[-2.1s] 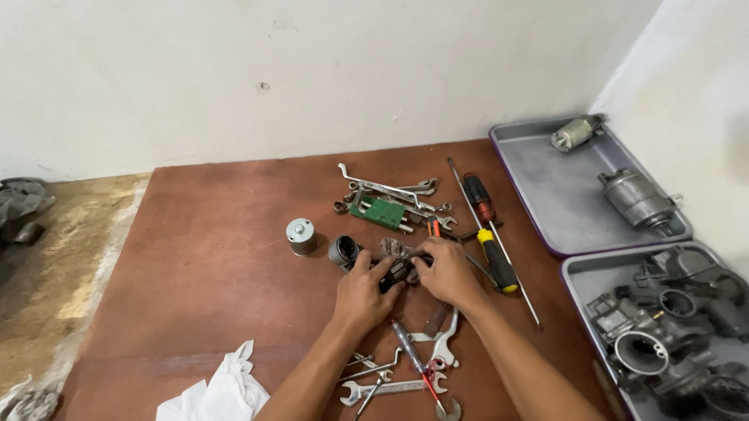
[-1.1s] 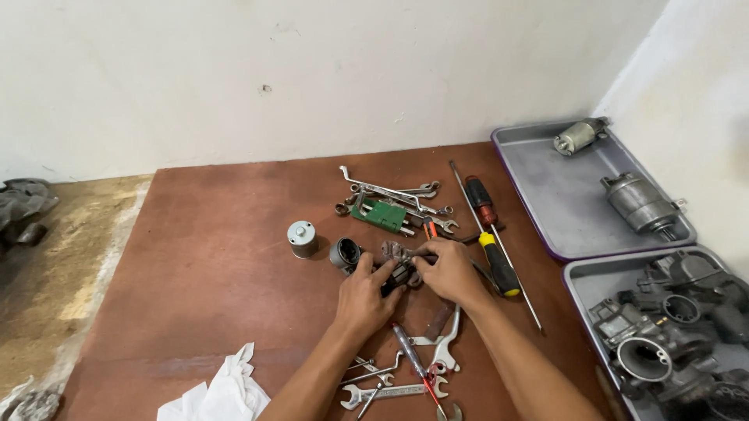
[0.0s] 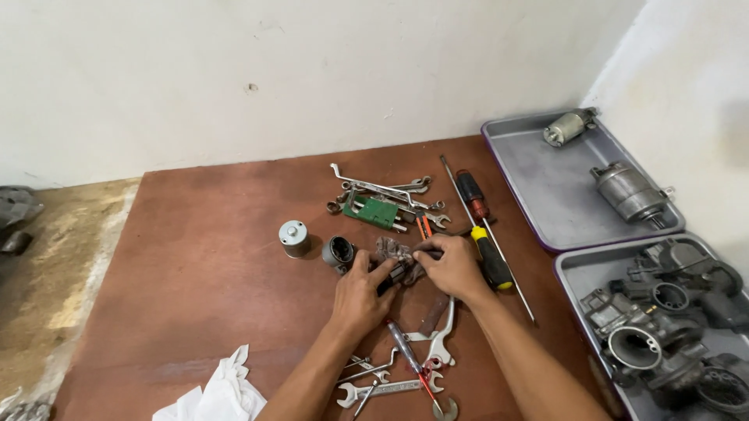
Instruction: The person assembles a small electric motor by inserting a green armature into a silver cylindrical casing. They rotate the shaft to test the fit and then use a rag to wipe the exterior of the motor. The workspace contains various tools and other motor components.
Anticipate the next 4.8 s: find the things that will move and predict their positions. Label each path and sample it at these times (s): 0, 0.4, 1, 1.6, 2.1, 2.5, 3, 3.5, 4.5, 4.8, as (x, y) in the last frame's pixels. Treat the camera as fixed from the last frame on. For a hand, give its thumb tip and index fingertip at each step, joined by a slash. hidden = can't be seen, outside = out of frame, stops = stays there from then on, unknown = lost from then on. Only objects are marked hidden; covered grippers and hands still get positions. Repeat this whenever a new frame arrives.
left hand: (394, 287)/(395, 262) (396, 288)/(395, 263) (397, 289)/(396, 263) (398, 286)/(397, 261) (398, 289)/(398, 263) (407, 298)/(401, 261) (403, 284)/(395, 265) stops

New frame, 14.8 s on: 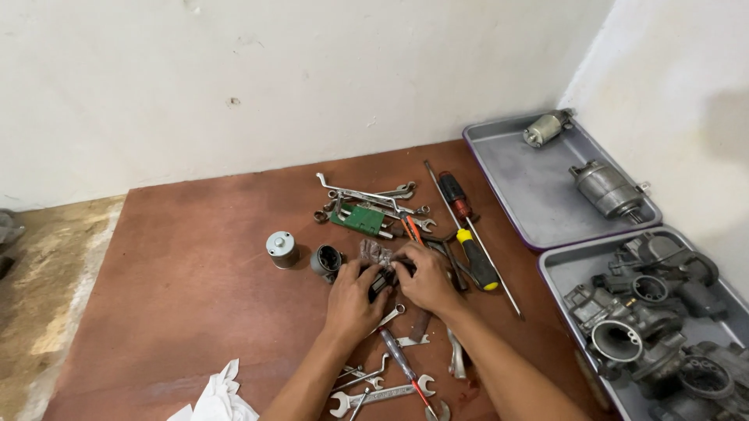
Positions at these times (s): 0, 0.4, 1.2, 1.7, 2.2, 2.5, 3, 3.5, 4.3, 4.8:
silver brake lever: (455, 352) (455, 352) (455, 352) (455, 352) (455, 352) (455, 352) (455, 352) (443, 371) (368, 193) (373, 184)
right hand: (396, 264)/(394, 261) (394, 267)/(393, 264) (393, 266)/(392, 263) (392, 268)/(391, 265) (393, 263)/(392, 261) (393, 263)/(391, 260) (434, 275)/(415, 274) (450, 322)/(448, 314) (395, 195)/(400, 195) (401, 179)/(407, 190)

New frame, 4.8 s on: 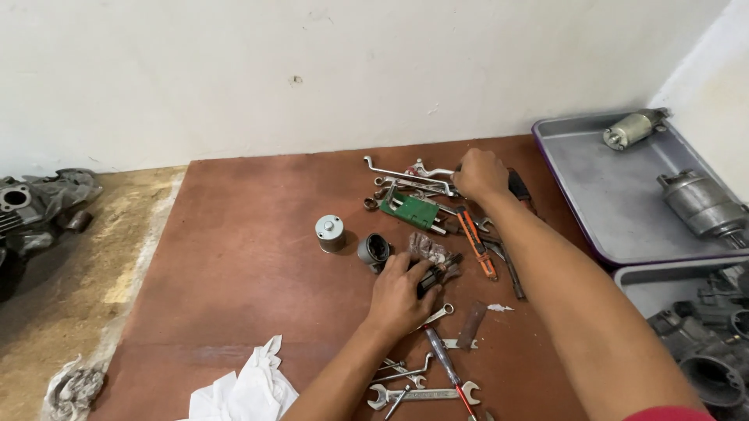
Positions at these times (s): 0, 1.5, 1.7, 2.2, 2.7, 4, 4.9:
right hand: (461, 171)/(466, 183) (450, 264)/(448, 260) (449, 265)/(448, 261) (449, 263)/(450, 260) (450, 264)/(449, 261) (444, 265)/(444, 258) (451, 271)/(449, 263)

